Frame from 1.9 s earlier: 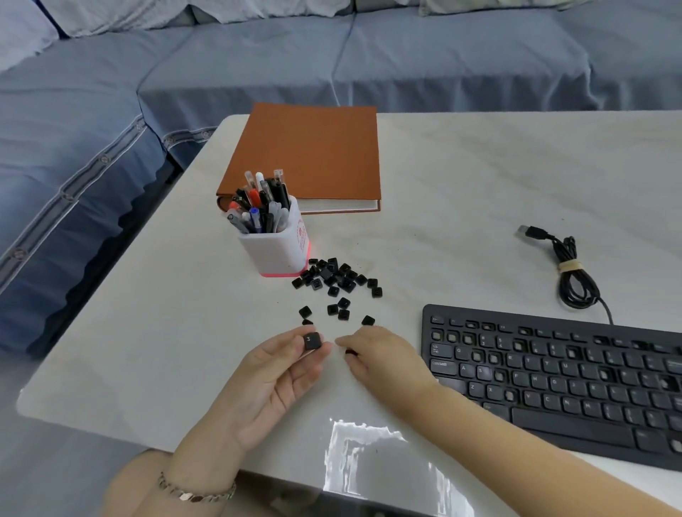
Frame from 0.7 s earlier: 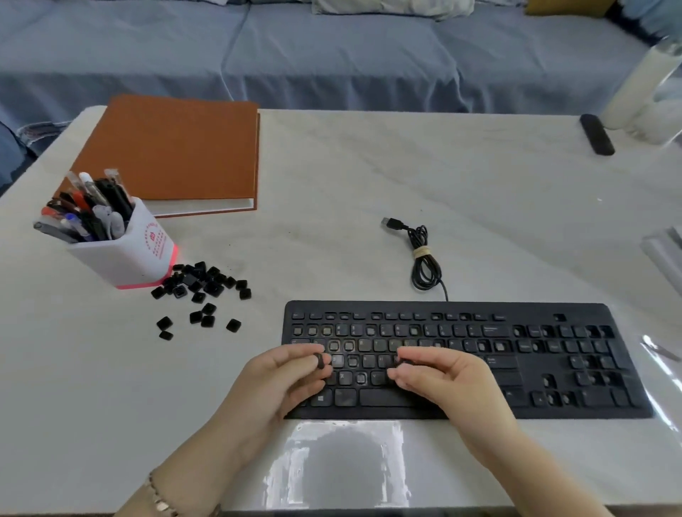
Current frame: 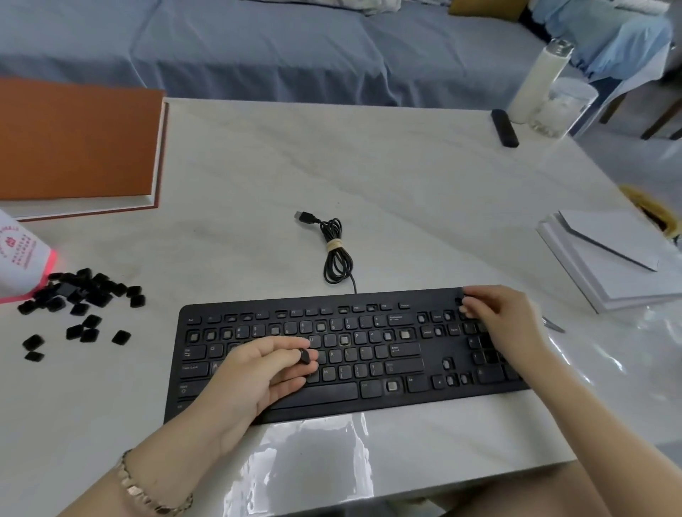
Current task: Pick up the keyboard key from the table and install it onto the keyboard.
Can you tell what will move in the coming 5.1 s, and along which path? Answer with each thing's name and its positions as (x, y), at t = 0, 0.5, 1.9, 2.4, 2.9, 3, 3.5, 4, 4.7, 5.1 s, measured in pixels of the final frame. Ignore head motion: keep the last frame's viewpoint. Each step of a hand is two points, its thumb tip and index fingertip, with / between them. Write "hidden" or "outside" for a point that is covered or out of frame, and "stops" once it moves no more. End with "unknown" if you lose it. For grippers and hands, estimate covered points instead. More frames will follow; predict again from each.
black keycap: (305, 356) (314, 361) (314, 360) (335, 337) (397, 350) (408, 359) (520, 357) (507, 354) (505, 355) (502, 355)
left hand: (299, 353)/(312, 345) (315, 367)/(323, 350) (313, 367)/(322, 352) (330, 341)/(340, 324) (391, 354)/(396, 336) (403, 361)/(405, 345) (343, 331)/(333, 310) (345, 328)/(334, 310) (339, 335)/(335, 308) (339, 335)/(334, 309)
right hand: (466, 297)/(460, 288) (461, 300)/(455, 296) (459, 318)/(459, 304) (402, 322)/(394, 313) (390, 361)/(390, 344) (400, 370)/(395, 352) (513, 367)/(515, 356) (502, 362)/(499, 350) (501, 362)/(498, 350) (507, 364)/(505, 356)

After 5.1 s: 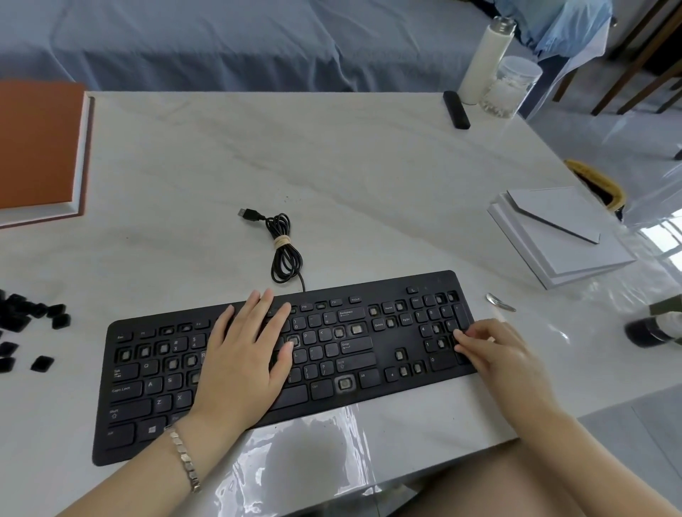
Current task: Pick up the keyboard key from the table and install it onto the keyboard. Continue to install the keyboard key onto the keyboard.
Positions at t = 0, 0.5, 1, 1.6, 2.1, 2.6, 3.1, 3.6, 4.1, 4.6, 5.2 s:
black keycap: (5, 365) (5, 365) outside outside outside outside (78, 387) (207, 363) (242, 367) stops
black keycap: (42, 364) (42, 364) (38, 363) (35, 363) (49, 373) (42, 364) (151, 367) (373, 349) (446, 326) stops
left hand: (287, 337)/(283, 310) (289, 341)/(288, 318) (76, 369)/(88, 338) outside outside outside (90, 395)/(90, 373) (212, 371)/(212, 358) (246, 373)/(250, 360) stops
right hand: (461, 348)/(458, 341) (450, 347)/(448, 345) (192, 326)/(185, 329) (40, 367)/(28, 357) (38, 373)/(30, 361) (45, 363)/(11, 353) (150, 367)/(133, 357) (367, 361)/(369, 344) (442, 335)/(434, 320) (437, 338)/(427, 329) (443, 337)/(437, 323)

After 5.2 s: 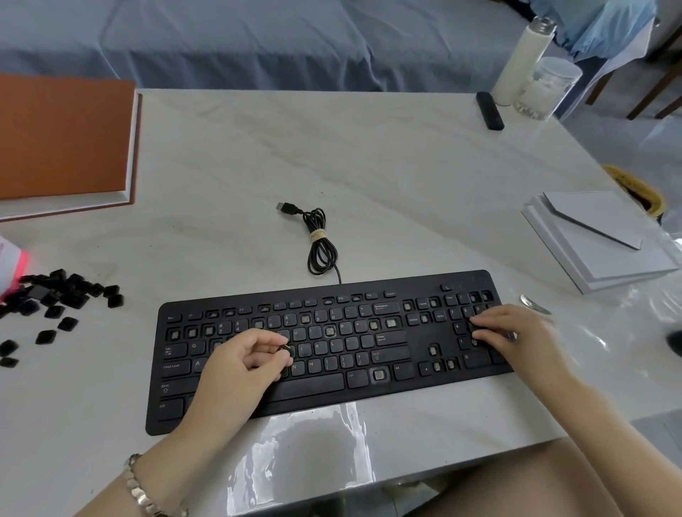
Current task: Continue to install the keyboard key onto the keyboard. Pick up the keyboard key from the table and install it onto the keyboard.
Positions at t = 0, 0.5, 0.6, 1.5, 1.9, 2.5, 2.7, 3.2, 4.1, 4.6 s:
black keycap: (286, 351) (285, 349) (285, 348) (184, 351) (216, 349) (230, 342) (231, 341) hidden hidden hidden
black keycap: (7, 348) (7, 348) (7, 348) (7, 348) (7, 348) (7, 348) (7, 348) (7, 348) (15, 342) outside
black keycap: (67, 324) (67, 324) (67, 324) (67, 324) (67, 324) (67, 324) (67, 324) (67, 324) (67, 324) (88, 326)
left hand: (284, 356)/(290, 345) (284, 353)/(289, 343) (284, 352)/(289, 343) (200, 354)/(197, 339) (238, 345)/(239, 331) (234, 345)/(239, 333) (228, 346)/(238, 334) (226, 352)/(235, 338) (21, 358)/(28, 342) outside
right hand: (475, 336)/(470, 321) (480, 346)/(472, 328) (481, 346)/(469, 331) (301, 300)/(307, 287) (300, 302)/(307, 286) (301, 302)/(307, 286) (300, 302)/(307, 286) (301, 301)/(305, 287) (138, 320)/(121, 313) (61, 334)/(48, 334)

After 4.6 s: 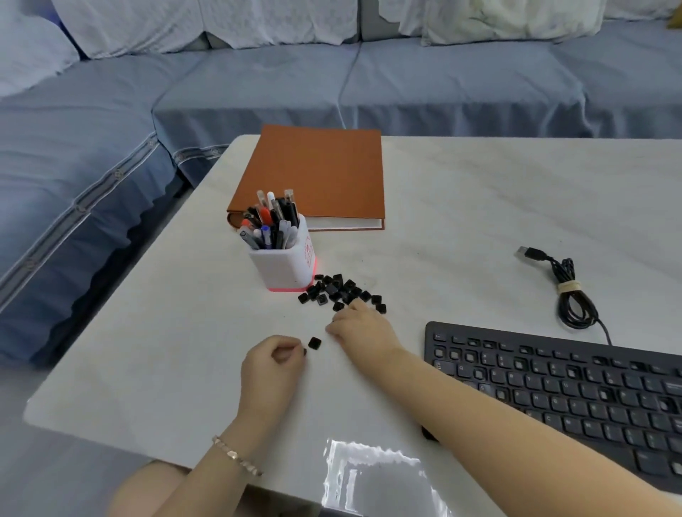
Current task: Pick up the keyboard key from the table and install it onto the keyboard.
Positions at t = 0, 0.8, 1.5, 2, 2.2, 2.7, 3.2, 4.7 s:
black keycap: (299, 350) (399, 351) (447, 380) (466, 388) (463, 388) (460, 387) (461, 388) (457, 384)
black keycap: (383, 327) (460, 346) (530, 375) (608, 396) (591, 375) (522, 358) (519, 362) (516, 363)
left hand: (300, 352)/(308, 350) (409, 360)/(410, 339) (455, 384)/(463, 373) (473, 392)/(489, 384) (471, 394)/(483, 386) (470, 389)/(478, 384) (470, 389)/(478, 383) (468, 387)/(473, 378)
right hand: (342, 326)/(327, 323) (464, 350)/(450, 332) (520, 386)/(517, 359) (585, 401)/(585, 372) (574, 383)/(592, 365) (518, 360)/(510, 344) (516, 364)/(509, 351) (521, 376)/(519, 356)

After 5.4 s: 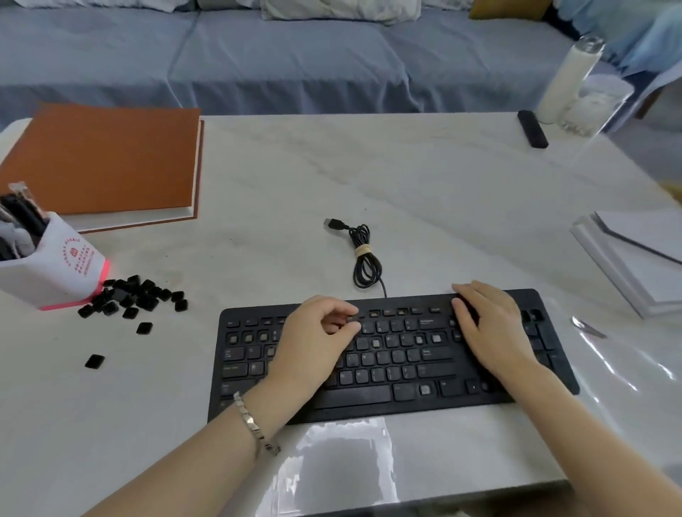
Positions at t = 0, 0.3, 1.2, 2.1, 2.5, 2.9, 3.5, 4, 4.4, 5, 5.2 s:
black keycap: (351, 319) (390, 306) (402, 310) (402, 309) (403, 310) (403, 310) (405, 310) (406, 310) hidden hidden hidden
black keycap: (95, 361) (95, 361) (95, 361) (95, 361) (95, 361) (95, 361) (95, 361) (95, 361) (95, 361) (96, 362) (80, 369)
left hand: (359, 322)/(366, 313) (395, 305)/(402, 297) (402, 310)/(407, 303) (408, 312)/(409, 302) (409, 311)/(408, 302) (409, 310)/(408, 300) (405, 316)/(403, 317) (407, 315)/(400, 327) (372, 342)/(378, 331) (94, 365)/(109, 362) (87, 369)/(93, 371)
right hand: (457, 303)/(455, 291) (460, 298)/(453, 291) (463, 298)/(456, 291) (463, 298)/(456, 290) (462, 297)/(456, 292) (461, 298)/(456, 292) (462, 297)/(456, 291) (462, 297)/(456, 291) (419, 311)/(409, 299) (215, 342)/(207, 345) (166, 338)/(147, 334)

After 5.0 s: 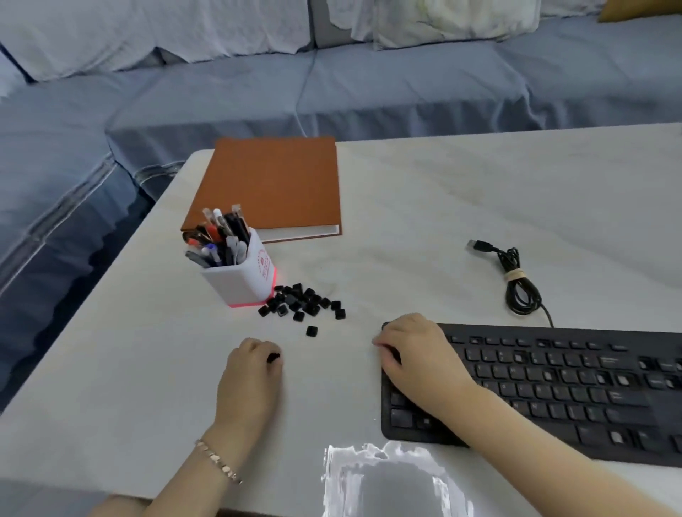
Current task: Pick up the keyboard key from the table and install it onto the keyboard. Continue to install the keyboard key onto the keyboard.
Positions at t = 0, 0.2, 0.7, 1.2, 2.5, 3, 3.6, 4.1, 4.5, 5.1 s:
black keycap: (273, 357) (262, 362) (251, 337) (299, 346) (558, 386) (568, 386) (571, 387) (562, 384) (566, 382) (678, 387)
black keycap: (311, 332) (311, 332) (331, 334) (362, 337) outside outside (680, 366) outside hidden hidden
left hand: (273, 359)/(282, 359) (270, 362)/(274, 365) (250, 336)/(262, 329) (304, 359)/(308, 333) (543, 392)/(560, 377) (546, 393)/(559, 383) (556, 400)/(563, 377) (550, 396)/(552, 372) (553, 397)/(549, 376) (583, 387)/(604, 371)
right hand: (383, 353)/(372, 354) (334, 344)/(315, 337) (334, 337)/(319, 340) (356, 350)/(347, 327) outside outside/(681, 347) (672, 375)/(659, 354) outside/(678, 362) (670, 377)/(659, 362) (639, 391)/(645, 377)

